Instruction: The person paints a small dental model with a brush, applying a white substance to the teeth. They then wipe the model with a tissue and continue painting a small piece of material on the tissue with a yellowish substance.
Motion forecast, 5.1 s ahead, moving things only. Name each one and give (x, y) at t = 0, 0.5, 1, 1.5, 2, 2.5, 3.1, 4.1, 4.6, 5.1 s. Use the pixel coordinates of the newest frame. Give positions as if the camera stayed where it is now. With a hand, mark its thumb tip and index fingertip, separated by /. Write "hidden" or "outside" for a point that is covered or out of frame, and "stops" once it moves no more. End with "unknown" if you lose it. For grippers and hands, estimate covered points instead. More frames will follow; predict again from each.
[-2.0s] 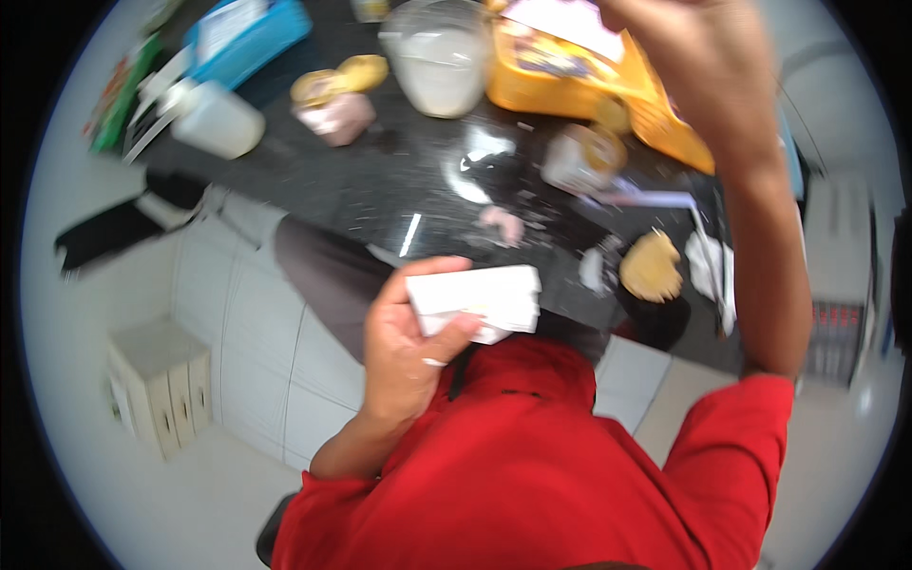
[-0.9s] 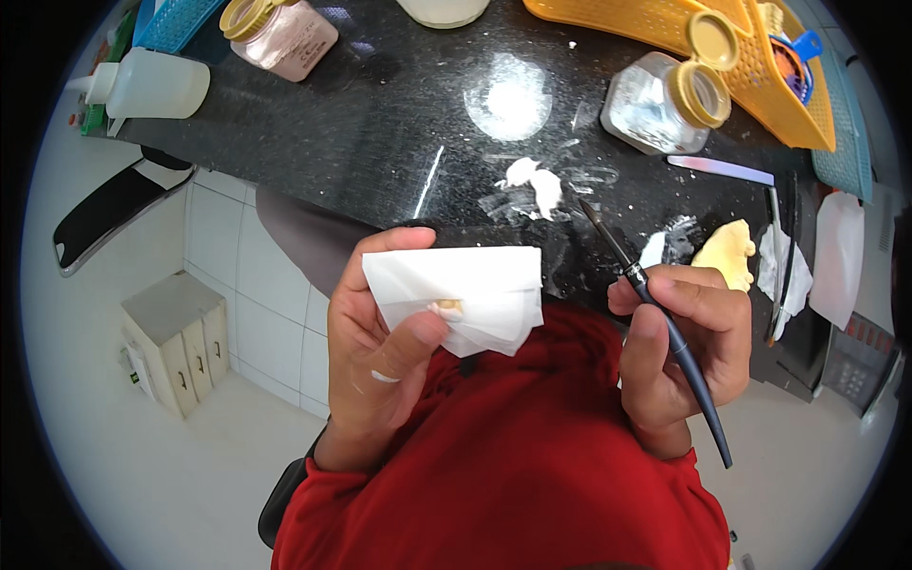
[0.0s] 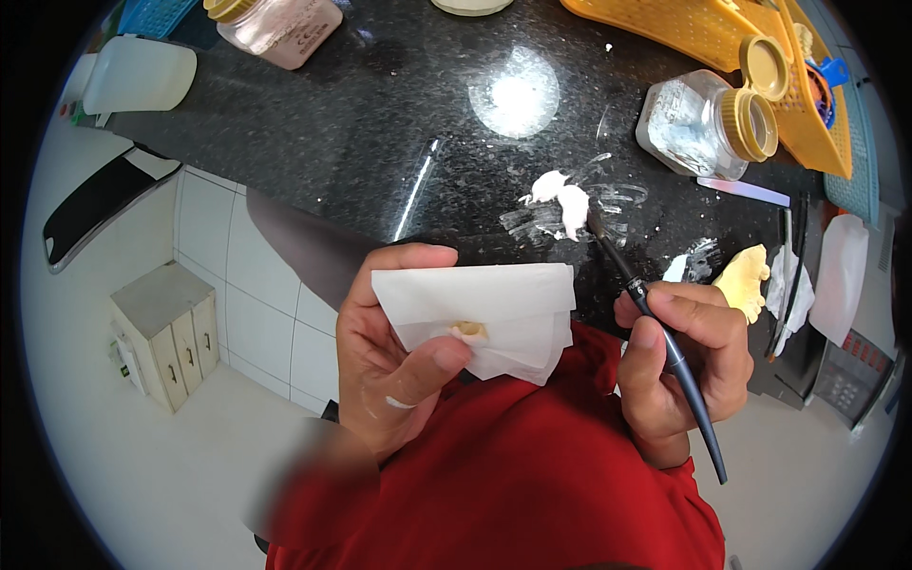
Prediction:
folded white tissue: (479, 313) (476, 309) (480, 297) (485, 297) (487, 298) (489, 299) hidden (489, 302) (518, 340) (586, 357)
dark-handled paintbrush: (663, 335) (681, 347) (615, 385) (616, 385) (614, 384) (616, 386) (618, 385) (697, 359) (698, 373) (722, 383)
small dental bridge: (469, 332) (471, 324) (485, 310) (487, 312) (489, 315) (490, 318) hidden (492, 320) (526, 341) (595, 365)
left hand: (462, 353)/(436, 247) (464, 343)/(439, 245) (469, 329)/(451, 233) (473, 330)/(454, 234) unknown
right hand: (636, 313)/(663, 298) (649, 346)/(691, 316) (601, 393)/(628, 369) (605, 393)/(629, 372) (604, 395)/(629, 372) (608, 397)/(629, 371) (608, 399)/(630, 371) (686, 419)/(666, 346) (555, 388)/(644, 376) (616, 378)/(687, 388)

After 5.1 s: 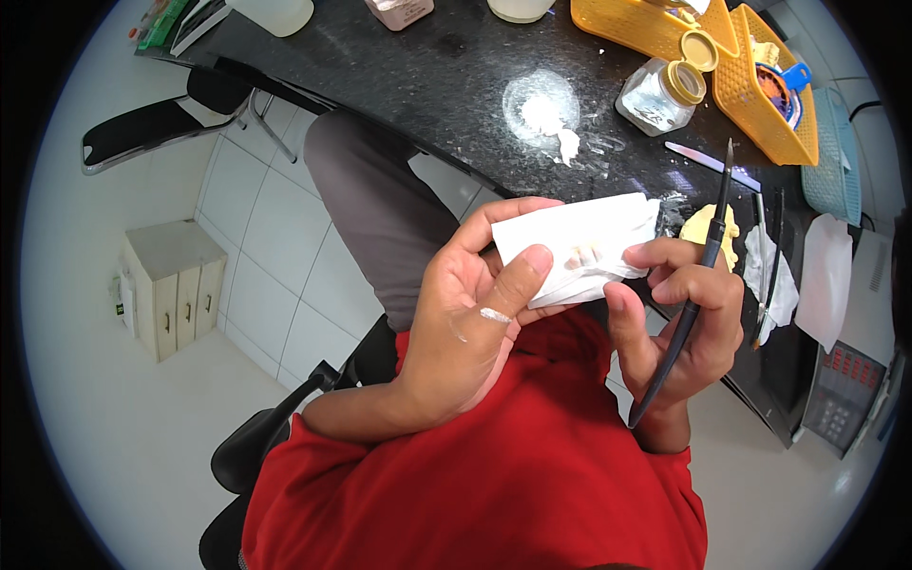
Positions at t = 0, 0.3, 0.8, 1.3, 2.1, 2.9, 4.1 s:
folded white tissue: (577, 248) (577, 240) (508, 164) (475, 121) (459, 107) (491, 114) (493, 115)
dark-handled paintbrush: (698, 285) (696, 277) outside (843, 208) (805, 394) (654, 247) (663, 237)
small dental bridge: (584, 256) (592, 252) (513, 178) hidden hidden (501, 124) (509, 127)
left hand: (547, 249)/(549, 203) (581, 277)/(559, 197) (493, 192)/(493, 145) (430, 167)/(449, 124) (420, 145)/(428, 107) (467, 158)/(467, 117) (479, 164)/(479, 123)

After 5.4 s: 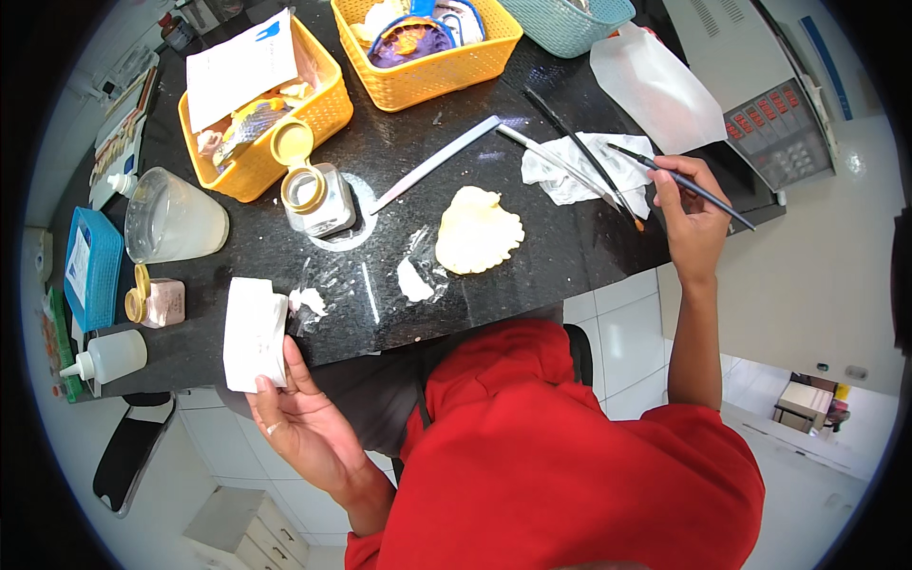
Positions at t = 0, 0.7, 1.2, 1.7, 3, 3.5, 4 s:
dark-handled paintbrush: (683, 182) (429, 314) (417, 313) (417, 313) (359, 355) (362, 351) (373, 314)
left hand: (254, 385)/(250, 351) (272, 382)/(262, 339) (269, 387)/(257, 345) (270, 386)/(258, 344) (275, 378)/(269, 335) (279, 382)/(267, 337) (278, 375)/(272, 331)
right hand: (662, 173)/(663, 166) (409, 315)/(412, 294) (401, 318)/(406, 293) (401, 321)/(409, 295) (378, 380)/(349, 360) (380, 378)/(352, 357) (393, 373)/(381, 334)

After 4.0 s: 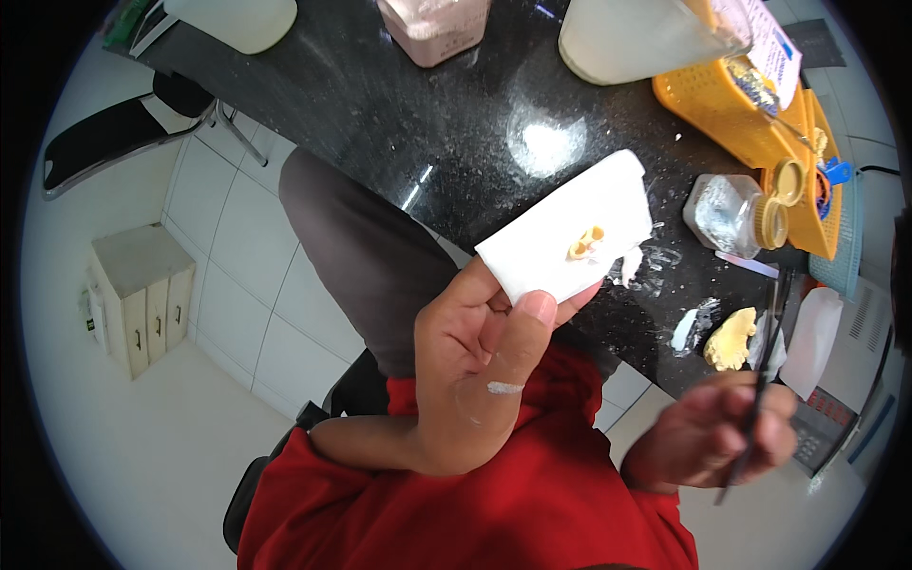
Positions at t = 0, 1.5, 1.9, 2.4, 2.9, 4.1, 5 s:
folded white tissue: (570, 231) (526, 222) (554, 224) (556, 227) (558, 231) stops
dark-handled paintbrush: (758, 392) (710, 418) (683, 370) (683, 374) (698, 376) (639, 357) (635, 358)
small dental bridge: (586, 244) (542, 225) (568, 234) (572, 237) (575, 240) stops
left hand: (542, 299)/(562, 235) (404, 319)/(479, 207) (412, 332)/(501, 211) unknown
right hand: (709, 429)/(761, 415) (712, 434)/(731, 411) (670, 363)/(692, 353) (672, 368)/(693, 358) (676, 395)/(712, 370) (613, 384)/(656, 373) (611, 382)/(653, 372)

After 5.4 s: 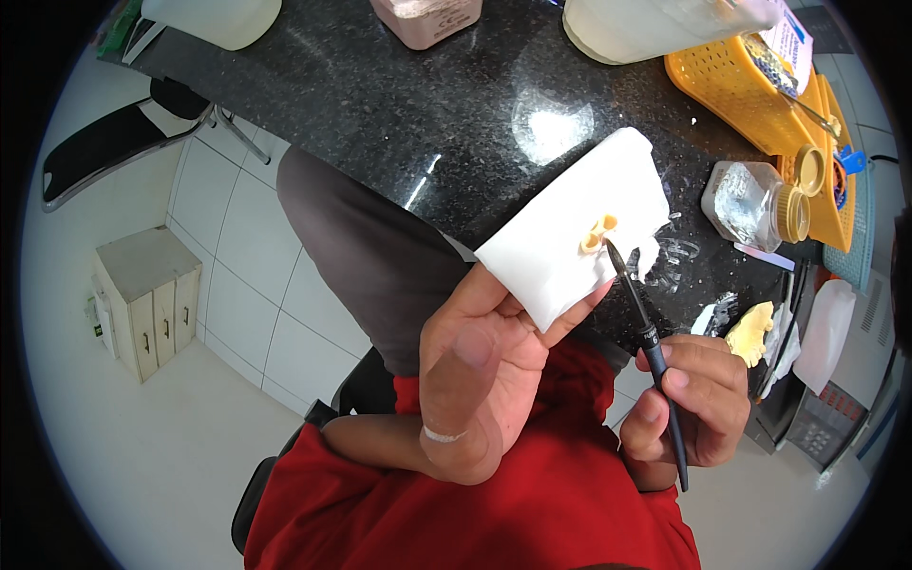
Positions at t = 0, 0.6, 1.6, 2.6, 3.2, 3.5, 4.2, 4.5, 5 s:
folded white tissue: (579, 225) (581, 228) (577, 224) (613, 317) (630, 391) (631, 406) (643, 403) (662, 398) (668, 367)
dark-handled paintbrush: (657, 359) (665, 359) (655, 363) (816, 336) (796, 342) (803, 384) (772, 380) (829, 427) (774, 420)
small dental bridge: (598, 235) (600, 236) (597, 236) (627, 326) (646, 402) (648, 411) (656, 406) (671, 405) (679, 377)
left hand: (478, 354)/(553, 228) (467, 360)/(554, 228) (459, 326)/(553, 230) (479, 389)/(574, 265) (510, 424)/(611, 340) (532, 433)/(625, 344) (563, 433)/(639, 347) (569, 433)/(647, 346) (551, 413)/(635, 318)
right hand: (629, 386)/(674, 376) (636, 385)/(681, 374) (624, 386)/(673, 380) (737, 314)/(752, 278) (718, 352)/(732, 342) (711, 394)/(731, 389) (678, 406)/(704, 388) (737, 440)/(781, 381) (638, 436)/(753, 350)

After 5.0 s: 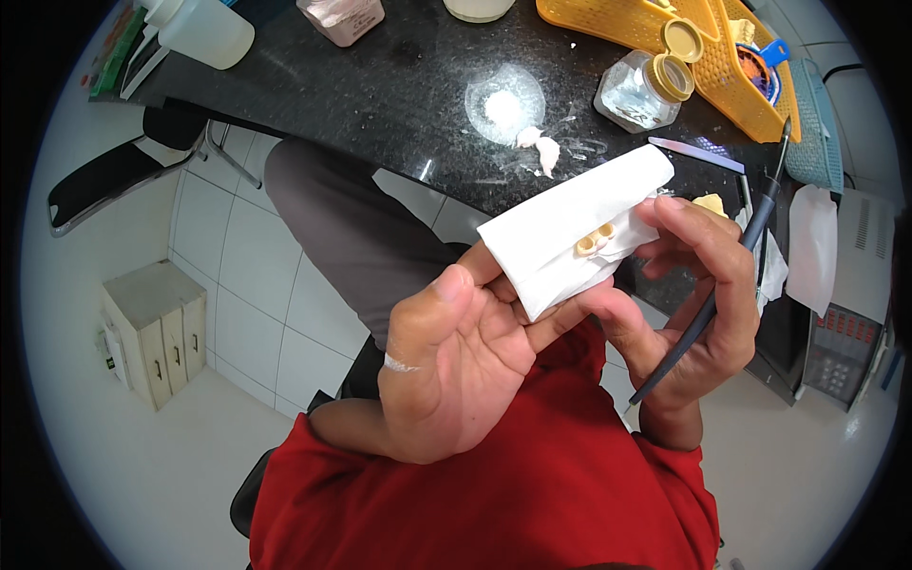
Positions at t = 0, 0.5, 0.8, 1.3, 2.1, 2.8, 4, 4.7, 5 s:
folded white tissue: (576, 228) (574, 215) (571, 213) (566, 209) (566, 212) (549, 216) (479, 211) (423, 176) (441, 172)
dark-handled paintbrush: (730, 271) (707, 246) (700, 242) (702, 244) (705, 232) (715, 224) hidden (779, 304) (791, 374)
small dental bridge: (594, 239) (594, 227) (591, 222) (592, 223) (591, 223) (590, 233) (498, 217) (426, 174) (452, 173)
left hand: (442, 254)/(551, 209) (431, 252)/(555, 189) (425, 250)/(550, 184) (426, 273)/(546, 189) (453, 280)/(542, 180) (506, 206)/(567, 203) (483, 214)/(514, 188) (412, 175)/(411, 137) (433, 167)/(446, 144)
right hand: (575, 316)/(671, 201) (567, 284)/(652, 183) (556, 275)/(644, 176) (563, 255)/(643, 163) (578, 242)/(632, 170) (581, 255)/(625, 185) unknown

